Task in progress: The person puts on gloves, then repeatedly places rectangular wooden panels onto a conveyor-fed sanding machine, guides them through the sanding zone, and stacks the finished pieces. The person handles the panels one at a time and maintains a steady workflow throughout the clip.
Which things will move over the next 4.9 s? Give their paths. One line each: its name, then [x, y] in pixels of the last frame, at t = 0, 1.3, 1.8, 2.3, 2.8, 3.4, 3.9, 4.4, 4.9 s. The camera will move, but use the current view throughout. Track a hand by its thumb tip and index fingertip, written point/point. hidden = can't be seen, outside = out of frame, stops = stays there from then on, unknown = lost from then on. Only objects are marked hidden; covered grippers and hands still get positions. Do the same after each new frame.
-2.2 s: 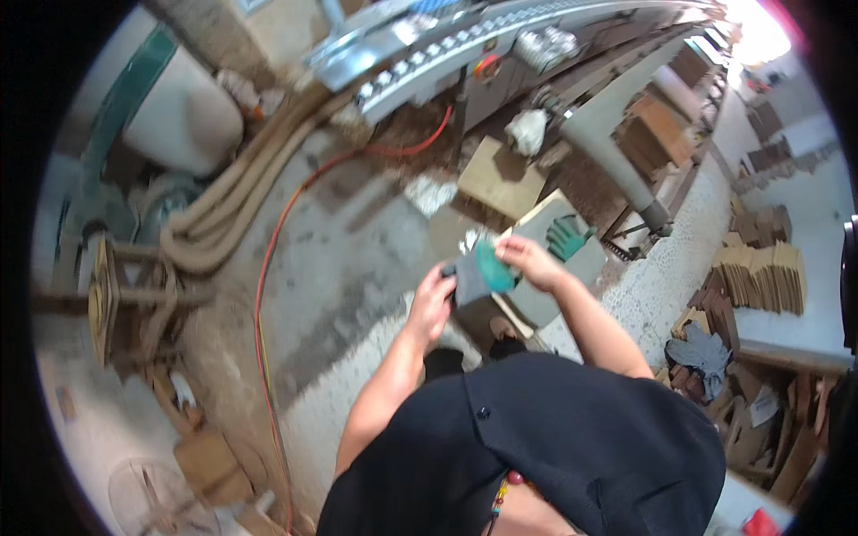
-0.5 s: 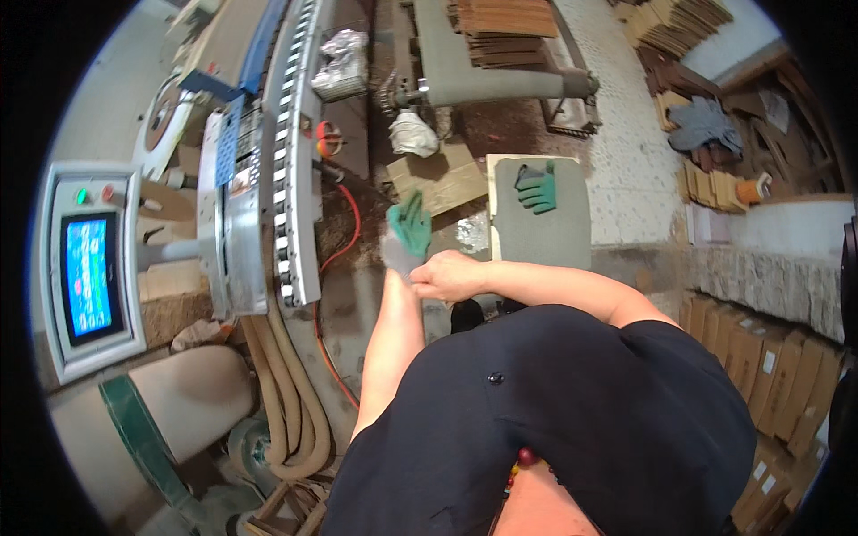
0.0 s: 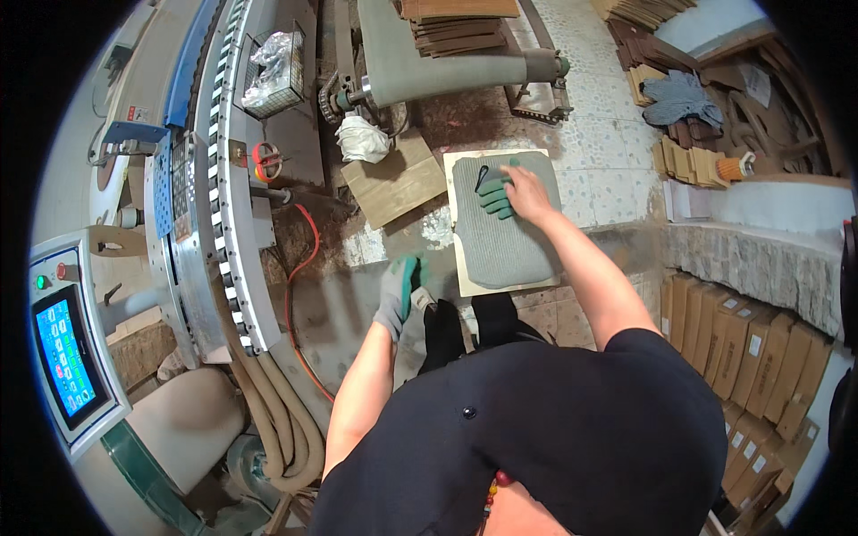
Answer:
brown wooden panel: [466, 7] [466, 7] [466, 7] [466, 7] [466, 7] [473, 14] [343, 17] [175, 236] [178, 251]
left hand: [410, 258]/[419, 255] [412, 299]/[402, 301] [362, 301]/[359, 302] [392, 297]/[387, 296] [388, 249]/[386, 244] [384, 134]/[393, 142] [367, 81]/[372, 67] [213, 270]/[232, 242] [230, 350]/[235, 329]
right hand: [507, 185]/[500, 171] [402, 279]/[405, 286] [375, 290]/[366, 273] [328, 171]/[293, 187] [369, 104]/[359, 101] [515, 20]/[519, 25] [402, 66]/[394, 57] [256, 183]/[263, 178] [220, 181]/[220, 176]

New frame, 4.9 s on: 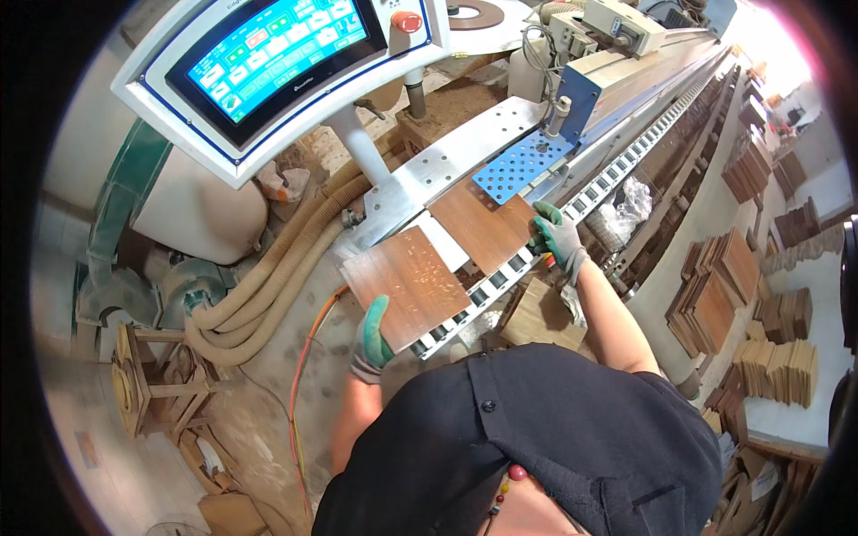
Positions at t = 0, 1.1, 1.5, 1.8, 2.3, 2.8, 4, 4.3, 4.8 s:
brown wooden panel: [485, 224] [586, 162] [617, 141] [617, 141] [617, 141] [617, 141] [617, 141] hidden hidden
brown wooden panel: [405, 287] [457, 247] [447, 247] [472, 241] [527, 207] [618, 186] [629, 183] [609, 174] [603, 173]
right hand: [534, 216]/[531, 208] [563, 198]/[565, 176] [468, 285]/[463, 250] [495, 261]/[487, 242] [520, 253]/[521, 227] [485, 268]/[487, 243] [486, 269]/[488, 242] [486, 271]/[490, 243] [518, 238]/[520, 214]

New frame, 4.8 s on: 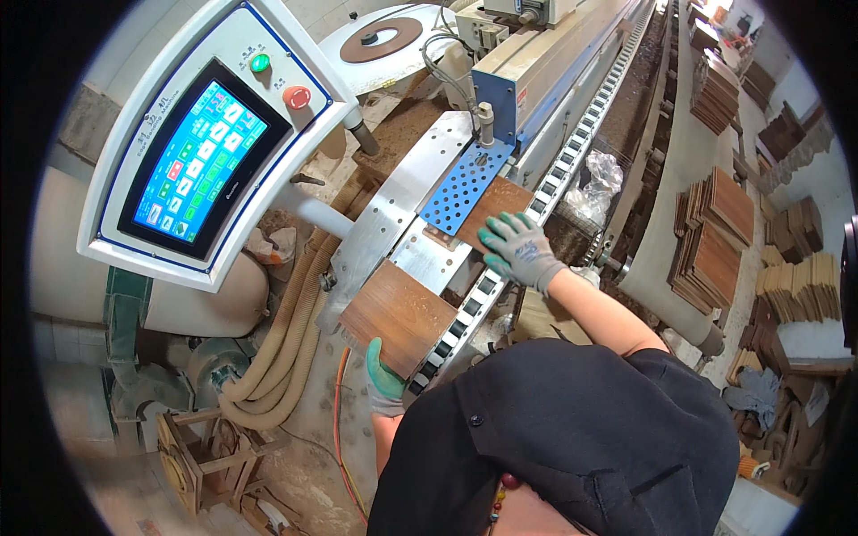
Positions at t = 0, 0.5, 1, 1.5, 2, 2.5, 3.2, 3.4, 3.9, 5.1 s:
brown wooden panel: [492, 214] [523, 170] [539, 107] [539, 107] [539, 107] [539, 107] [539, 107] hidden hidden hidden
brown wooden panel: [398, 318] [397, 317] [390, 314] [403, 303] [443, 257] [446, 252] [452, 250] stops
left hand: [375, 341]/[390, 328] [374, 339]/[392, 326] [381, 338]/[400, 323] [412, 343]/[406, 323] [398, 334]/[389, 316] [396, 334]/[389, 320] [389, 334]/[382, 320] [392, 332]/[386, 319] [399, 328]/[391, 314] [392, 333]/[385, 316]
right hand: [487, 255]/[483, 231] [528, 195]/[525, 177] [447, 349]/[414, 329] [455, 335]/[437, 313] [469, 306]/[456, 275] [458, 304]/[449, 283] [458, 302]/[446, 279] [460, 301]/[448, 279] [466, 294]/[452, 270] [459, 298]/[449, 275]

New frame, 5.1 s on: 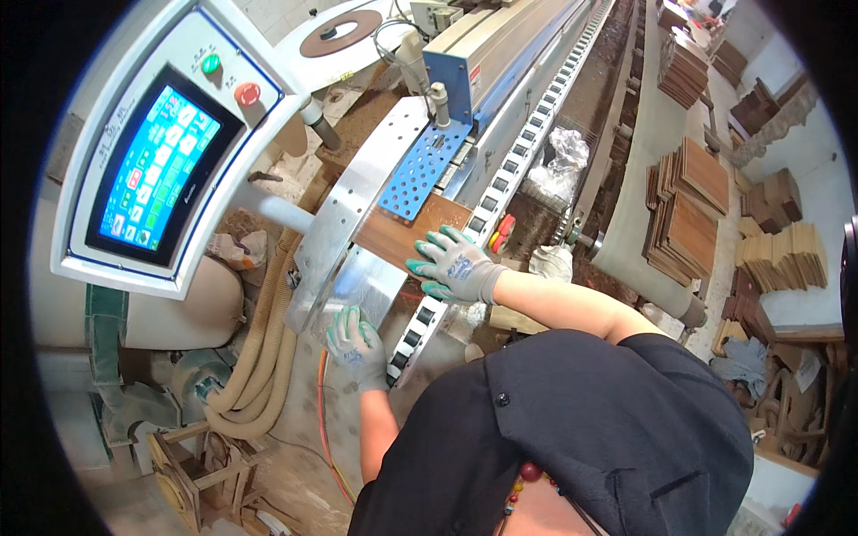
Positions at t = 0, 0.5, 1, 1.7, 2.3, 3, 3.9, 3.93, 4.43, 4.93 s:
brown wooden panel: [412, 232] [454, 194] [485, 145] [605, 53] [605, 53] [605, 53] hidden hidden hidden hidden
brown wooden panel: [690, 234] [690, 234] [690, 234] [690, 234] [682, 246] [661, 227] [311, 377] [312, 375] [414, 241] [382, 238]
stack of brown wooden panels: hidden hidden hidden [667, 255] [657, 261] [627, 249] [345, 348] [347, 349] [359, 329] [360, 330]
left hand: [361, 326]/[354, 310] [357, 328]/[349, 313] [381, 312]/[375, 293] [627, 218]/[623, 230] [649, 236]/[644, 245] [600, 230]/[603, 230] [313, 384]/[322, 357] [313, 383]/[321, 356] [320, 369]/[332, 344] [326, 373]/[330, 351]
right hand: [426, 285]/[413, 262] [445, 246]/[433, 226] [477, 184]/[472, 165] [711, 274]/[711, 272] [680, 285]/[678, 288] [660, 266]/[653, 253] [392, 314]/[393, 297] [400, 307]/[398, 292] [474, 204]/[466, 193] [427, 272]/[415, 252]

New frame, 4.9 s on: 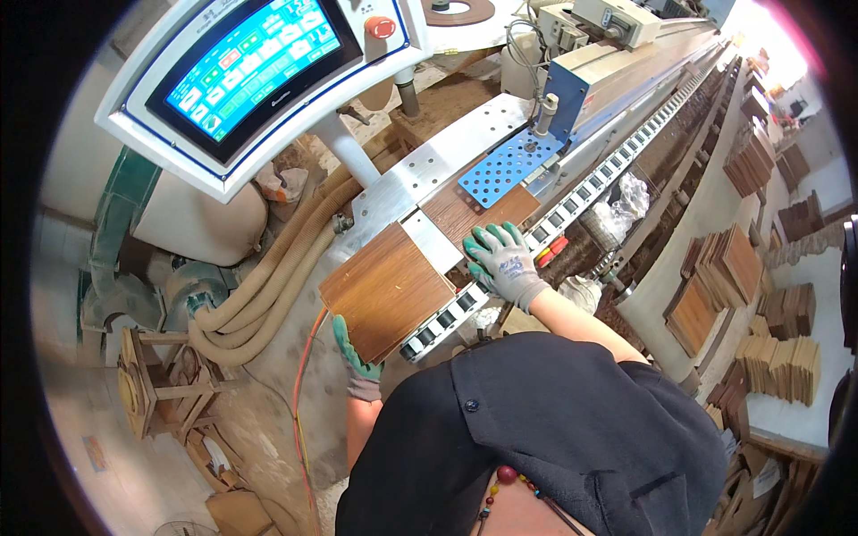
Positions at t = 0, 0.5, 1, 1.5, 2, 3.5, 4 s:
brown wooden panel: [480, 214] [555, 173] [627, 136] [627, 136] [627, 136] hidden hidden
brown wooden panel: [387, 291] [390, 292] [375, 315] [437, 285] [475, 223] [494, 213] [499, 208]
brown wooden panel: hidden hidden hidden [368, 298] [387, 284] stops
left hand: [341, 326]/[349, 306] [380, 337]/[341, 317] [338, 322]/[369, 303] [356, 319]/[379, 304] [359, 322]/[370, 305] [349, 323]/[361, 309] [349, 322]/[361, 310]
right hand: [475, 262]/[470, 240] [536, 206]/[532, 185] [444, 283]/[448, 262] [509, 247]/[493, 239] [526, 213]/[524, 192] [471, 263]/[469, 241] [474, 260]/[472, 239]

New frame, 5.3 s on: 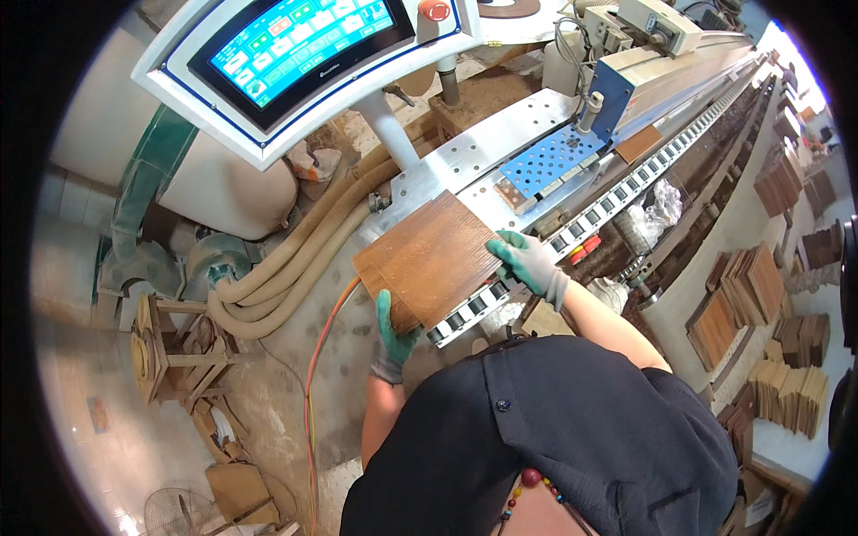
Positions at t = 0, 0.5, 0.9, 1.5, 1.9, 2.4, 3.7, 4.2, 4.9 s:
brown wooden panel: [436, 256] [519, 215] [512, 209] [512, 205] [517, 203] [518, 203] [629, 151] stops
brown wooden panel: hidden [420, 267] [419, 266] [419, 265] [417, 267] [416, 268] [427, 259] [505, 224] [515, 203]
stack of brown wooden panels: [399, 277] [420, 269] stops
left hand: [380, 298]/[401, 285] [383, 294]/[402, 285] [381, 296]/[399, 288] [382, 293]/[398, 286] [379, 296]/[395, 288] [376, 294]/[394, 287] [378, 295]/[401, 289] [404, 317]/[391, 289] [384, 298]/[390, 288]
right hand: [491, 243]/[488, 239] [570, 209]/[564, 197] [505, 258]/[506, 230] [500, 257]/[498, 236] [498, 260]/[497, 237] [498, 261]/[496, 237] [484, 251]/[487, 242] [564, 220]/[555, 210] [504, 255]/[506, 230]

